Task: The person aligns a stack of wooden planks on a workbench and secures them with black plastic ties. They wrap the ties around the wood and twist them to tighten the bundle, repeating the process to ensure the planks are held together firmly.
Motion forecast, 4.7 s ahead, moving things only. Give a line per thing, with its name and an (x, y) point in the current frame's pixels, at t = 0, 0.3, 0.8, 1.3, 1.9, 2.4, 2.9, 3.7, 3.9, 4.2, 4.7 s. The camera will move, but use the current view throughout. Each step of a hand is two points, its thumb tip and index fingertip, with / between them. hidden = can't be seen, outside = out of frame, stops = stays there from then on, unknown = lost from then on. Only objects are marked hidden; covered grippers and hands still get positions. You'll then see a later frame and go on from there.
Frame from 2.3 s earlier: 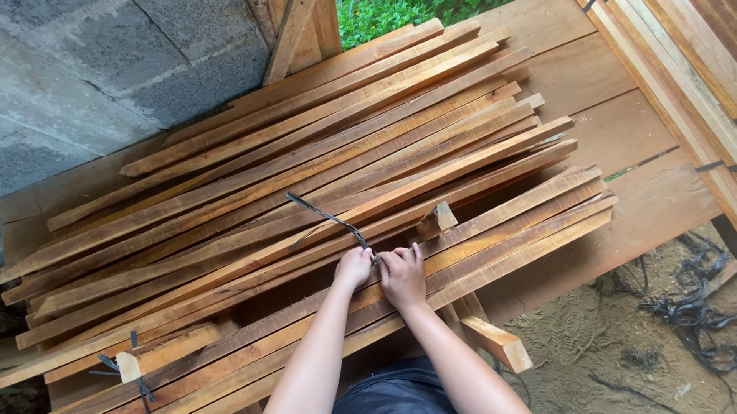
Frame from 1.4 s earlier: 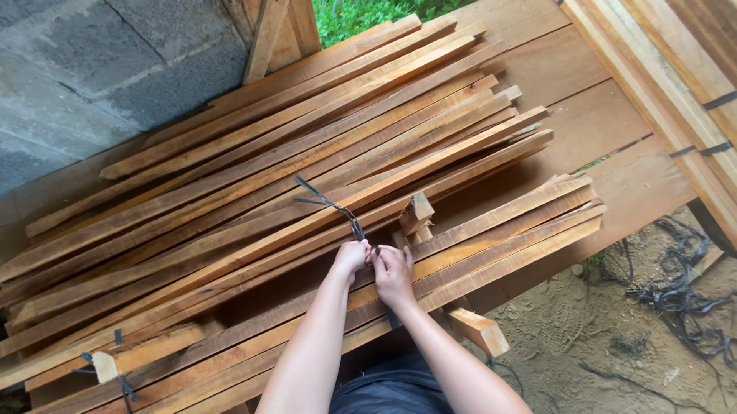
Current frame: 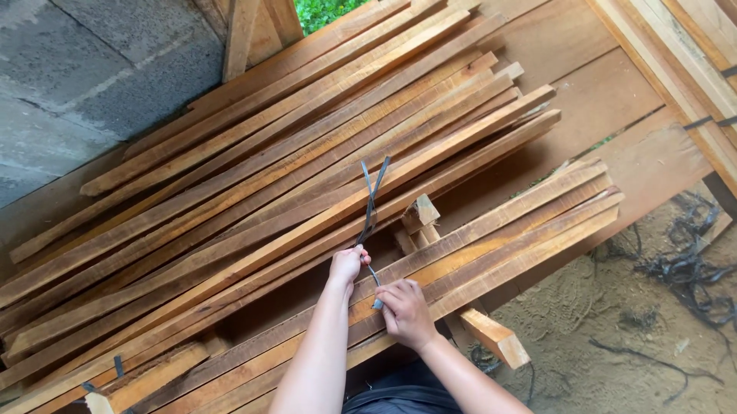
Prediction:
black plastic tie: (368, 262) (367, 264) (373, 282) (373, 284) (377, 267) (372, 257) (369, 259) (366, 252) (360, 250) (366, 248) (367, 258)
bundle of wooden planks: (357, 316) (353, 326) (350, 353) (345, 366) (343, 342) (343, 323) (343, 336) stops
left hand: (361, 244)/(368, 255) (362, 248)/(367, 259) (387, 352)/(365, 278) (383, 350)/(364, 282) (377, 261)/(377, 270) (372, 250)/(376, 259) (370, 252)/(373, 255) (361, 243)/(369, 249) (356, 248)/(363, 253) (365, 252)/(368, 254) (362, 271)/(365, 265)
right hand: (382, 303)/(378, 297) (380, 308)/(376, 299) (378, 302)/(375, 297) (378, 301)/(374, 297) (378, 300)/(373, 293) (374, 299)/(371, 293) (378, 289)/(374, 288) (375, 255)/(373, 252) (367, 255)/(381, 260) (367, 265)/(370, 263) (362, 267)/(365, 267)

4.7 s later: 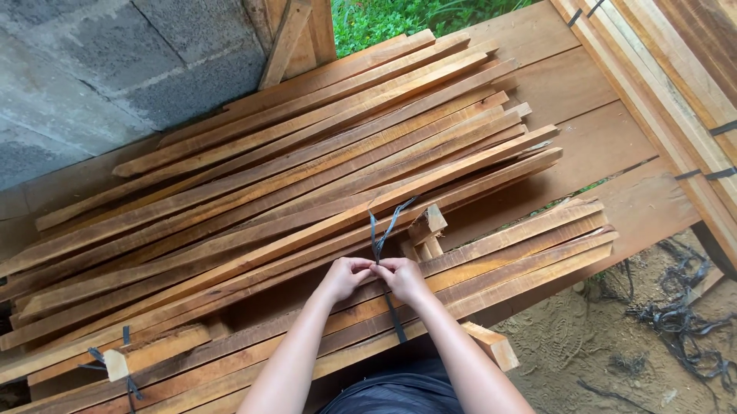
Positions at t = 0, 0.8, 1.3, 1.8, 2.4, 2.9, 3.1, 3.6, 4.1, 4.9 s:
black plastic tie: (378, 260) (384, 260) (388, 267) (388, 272) (392, 272) (384, 270) (384, 272) (386, 276) (389, 266) (388, 267)
left hand: (371, 272)/(375, 267) (377, 273)/(378, 272) (381, 279)/(378, 281) (379, 276)/(383, 280) (382, 272)/(384, 277) (380, 257)/(381, 261) (382, 258)/(378, 261) (382, 258)/(381, 266) (379, 253)/(384, 258) (381, 251)/(383, 255)
right hand: (374, 266)/(376, 268) (377, 264)/(383, 268) (387, 280)/(385, 275) (383, 278)/(382, 285) (378, 283)/(388, 286) (384, 286)/(392, 293) (388, 298)/(396, 304) (390, 291)/(391, 290) (394, 279)/(386, 281) (388, 283)/(386, 293)

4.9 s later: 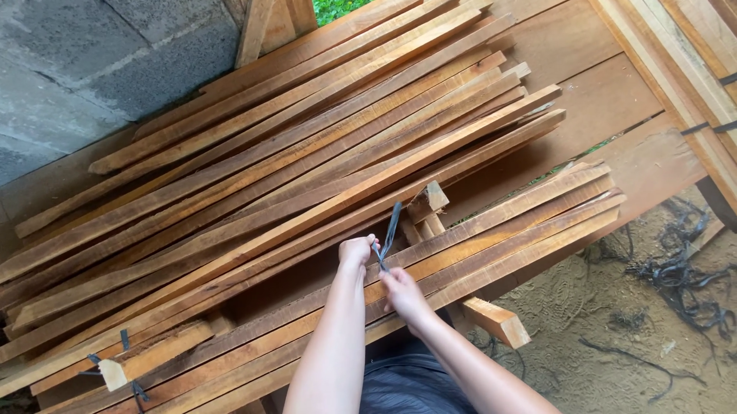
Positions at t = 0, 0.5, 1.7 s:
left hand: (375, 237)/(378, 241) (371, 247)/(365, 244) (363, 348)/(341, 290)
right hand: (383, 273)/(382, 284) (384, 282)/(397, 255) (357, 318)/(362, 263)

